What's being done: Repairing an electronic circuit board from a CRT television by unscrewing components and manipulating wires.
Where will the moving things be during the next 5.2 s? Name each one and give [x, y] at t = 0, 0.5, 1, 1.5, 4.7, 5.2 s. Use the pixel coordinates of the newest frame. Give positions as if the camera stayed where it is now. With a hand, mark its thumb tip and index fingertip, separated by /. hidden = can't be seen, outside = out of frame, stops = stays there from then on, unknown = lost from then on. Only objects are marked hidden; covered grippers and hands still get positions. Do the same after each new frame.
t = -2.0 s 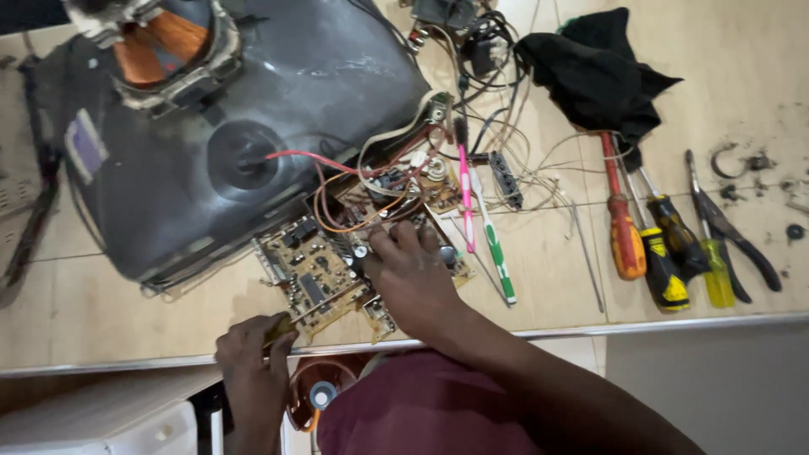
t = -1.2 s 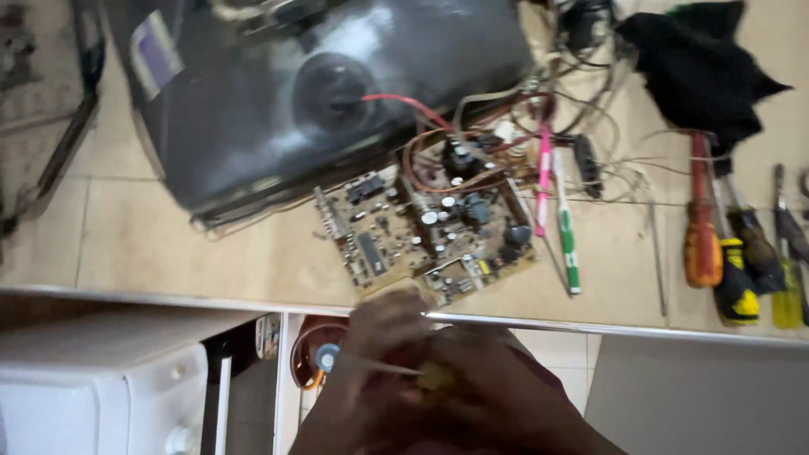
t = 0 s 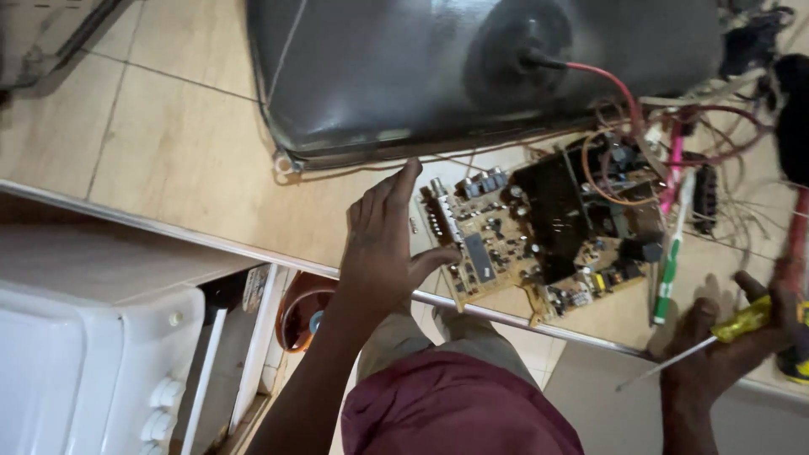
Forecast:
yellow-handled screwdriver: [723, 332] [716, 321] [761, 293] [795, 287] outside outside
black cloth: [794, 120] [794, 120] [794, 120] [794, 120] [671, 306] [687, 260]
left hand: [461, 257]/[411, 166] [426, 237]/[411, 218] [528, 298]/[516, 263] [659, 363]/[665, 337] outside outside
right hand: [718, 304]/[773, 288] [704, 298]/[737, 273] [741, 286]/[788, 254] [753, 288]/[767, 317] outside outside

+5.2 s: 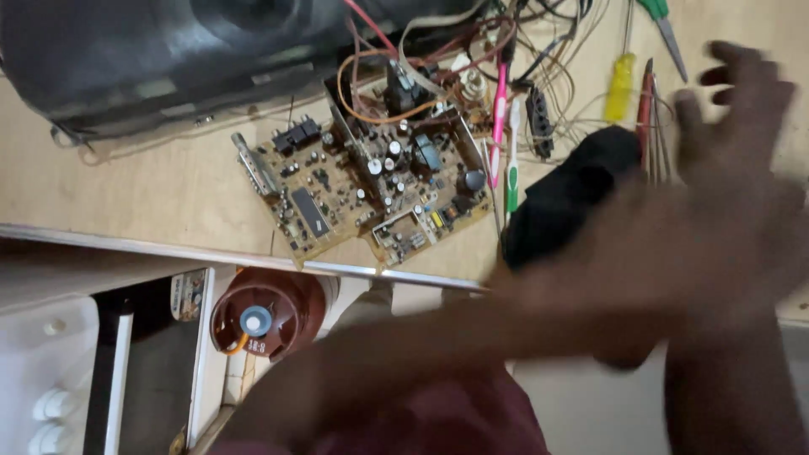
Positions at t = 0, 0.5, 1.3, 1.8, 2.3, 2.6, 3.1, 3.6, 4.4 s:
black cloth: [575, 202] [601, 183] [666, 135] [644, 179] [714, 162] [594, 189] [595, 210] [594, 199] [604, 200]
thin metal rod tool: [494, 225] [568, 237] [791, 272] outside outside outside outside [772, 265] [757, 288]
right hand: [686, 128]/[715, 77] [500, 249]/[507, 234] [752, 308]/[739, 295] outside outside outside [768, 232]/[719, 225] [752, 282]/[733, 254] [774, 303]/[764, 284]

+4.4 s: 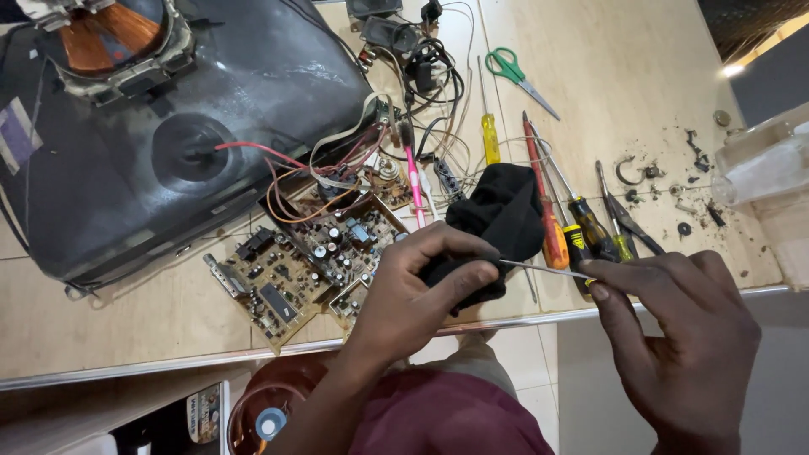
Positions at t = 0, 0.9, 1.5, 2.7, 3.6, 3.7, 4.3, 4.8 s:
black cloth: [493, 230] [490, 224] [486, 228] [489, 223] [466, 222] [464, 231] [428, 251] [444, 272]
thin metal rod tool: [556, 270] [509, 280] [542, 254] [504, 280] [470, 313] [477, 315] [464, 322] [491, 307]
left hand: [491, 266]/[492, 258] [457, 263]/[496, 243] [453, 254]/[459, 252] [439, 262]/[442, 258] [407, 270]/[451, 273] [411, 265]/[444, 261] [399, 310]/[416, 261] [410, 314]/[424, 289]
right hand: [602, 277]/[588, 265] [518, 287]/[508, 278] [575, 260]/[562, 257] [521, 281]/[512, 280] [488, 346]/[488, 283] [514, 354]/[516, 257] [479, 333]/[471, 299] [494, 307]/[491, 295]

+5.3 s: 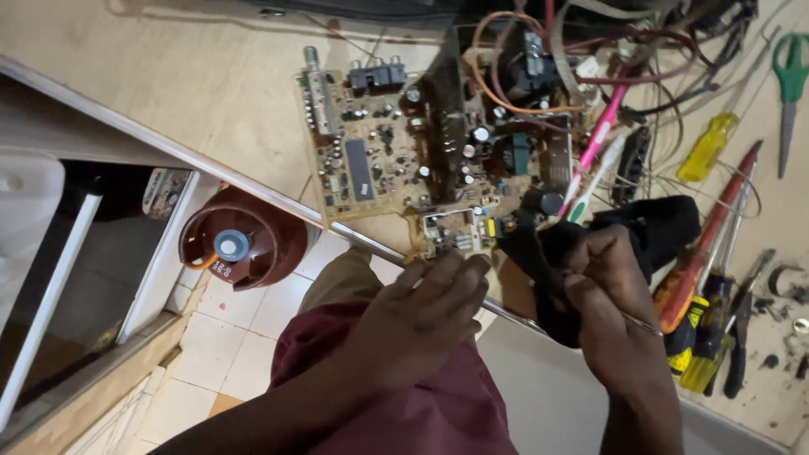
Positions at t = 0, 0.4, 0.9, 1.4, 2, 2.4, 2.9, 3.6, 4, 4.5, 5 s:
black cloth: [607, 253] [596, 246] [591, 242] [582, 259] [582, 248] [582, 254] [585, 247] [614, 257] [623, 254] [617, 268] [615, 265]
thin metal rod tool: [607, 305] [609, 307] [613, 309] [616, 311] [601, 278] [631, 294] [598, 278] [632, 293] [583, 269] [669, 290] [614, 269]
left hand: [476, 315]/[484, 281] [464, 302]/[483, 280] [466, 297]/[476, 283] [456, 303]/[479, 275] [468, 310]/[486, 270] [466, 311]/[481, 275] [469, 309]/[482, 273] [478, 308]/[488, 274] [478, 309]/[491, 273] [473, 309]/[486, 278] [480, 309]/[489, 274]
right hand: [575, 280]/[578, 274] [564, 276]/[567, 275] [562, 290]/[559, 276] [574, 281]/[563, 286] [560, 255]/[552, 270] [579, 266]/[575, 284] [566, 262]/[553, 280] [589, 271]/[576, 286] [561, 252]/[552, 268] [626, 273]/[612, 284] [581, 253]/[569, 272]

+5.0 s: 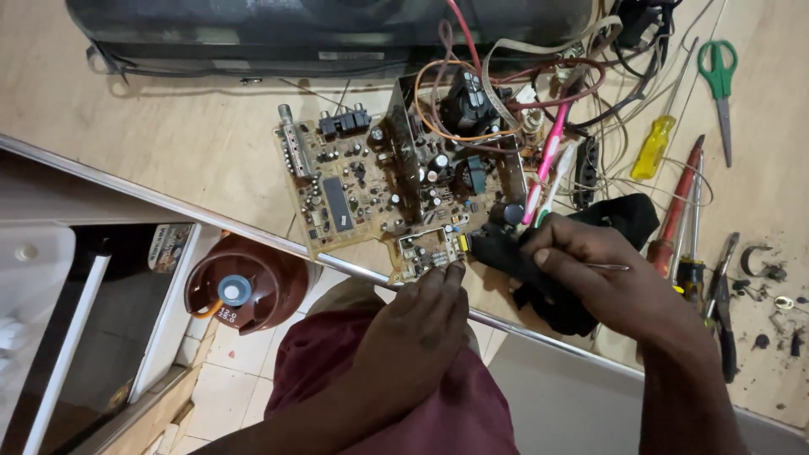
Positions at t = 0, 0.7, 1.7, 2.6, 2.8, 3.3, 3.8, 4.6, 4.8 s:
black cloth: [569, 259] [582, 266] [581, 253] [586, 278] [579, 285] [600, 288] [596, 279] [573, 256] [581, 253]
thin metal rod tool: [569, 263] [662, 275] hidden hidden [593, 306] [616, 316] [626, 316] [535, 313] [551, 334]
left hand: [456, 315]/[461, 282] [448, 327]/[462, 289] [443, 323]/[457, 289] [484, 357]/[485, 311] [488, 302]/[520, 325] [517, 291]/[548, 290] [520, 250]/[536, 252] [502, 239]/[497, 226] [518, 244]/[538, 241]
right hand: [538, 253]/[530, 271] [584, 257]/[582, 286] [474, 258]/[479, 268] [635, 280]/[624, 296] [656, 348]/[650, 331] [672, 359]/[661, 331] [666, 346]/[643, 327] [525, 334]/[539, 343] [522, 328]/[524, 288]

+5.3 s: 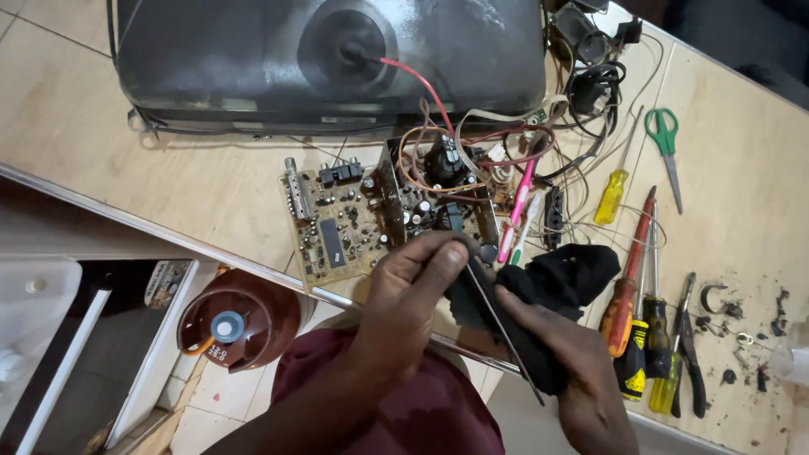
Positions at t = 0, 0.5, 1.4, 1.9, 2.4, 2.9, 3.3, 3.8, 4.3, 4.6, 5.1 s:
black cloth: [537, 301] [528, 298] [538, 303] [530, 287] [520, 301] [524, 296] [517, 301] [512, 294] [522, 297] [530, 297] [512, 287]
thin metal rod tool: [503, 331] [487, 319] [514, 354] [485, 347] [494, 371] [543, 360] [522, 323] [513, 302] [518, 306] [549, 306] hidden
left hand: [460, 251]/[479, 250] [457, 249]/[475, 245] [482, 282]/[505, 289] [465, 262]/[484, 269] [477, 287]/[496, 300] [468, 375]/[466, 356] [420, 294]/[420, 282] [409, 287]/[419, 294] [417, 288]/[423, 294] [420, 282]/[423, 281] [422, 281]/[424, 279]
right hand: [533, 351]/[502, 299] [508, 391]/[505, 306] [534, 377]/[535, 377] [478, 419]/[485, 329] [523, 422]/[482, 403] [555, 363]/[537, 370] [560, 322]/[517, 331] [548, 306]/[506, 309] [548, 304]/[513, 315] [545, 297]/[545, 318] [520, 296]/[497, 317]

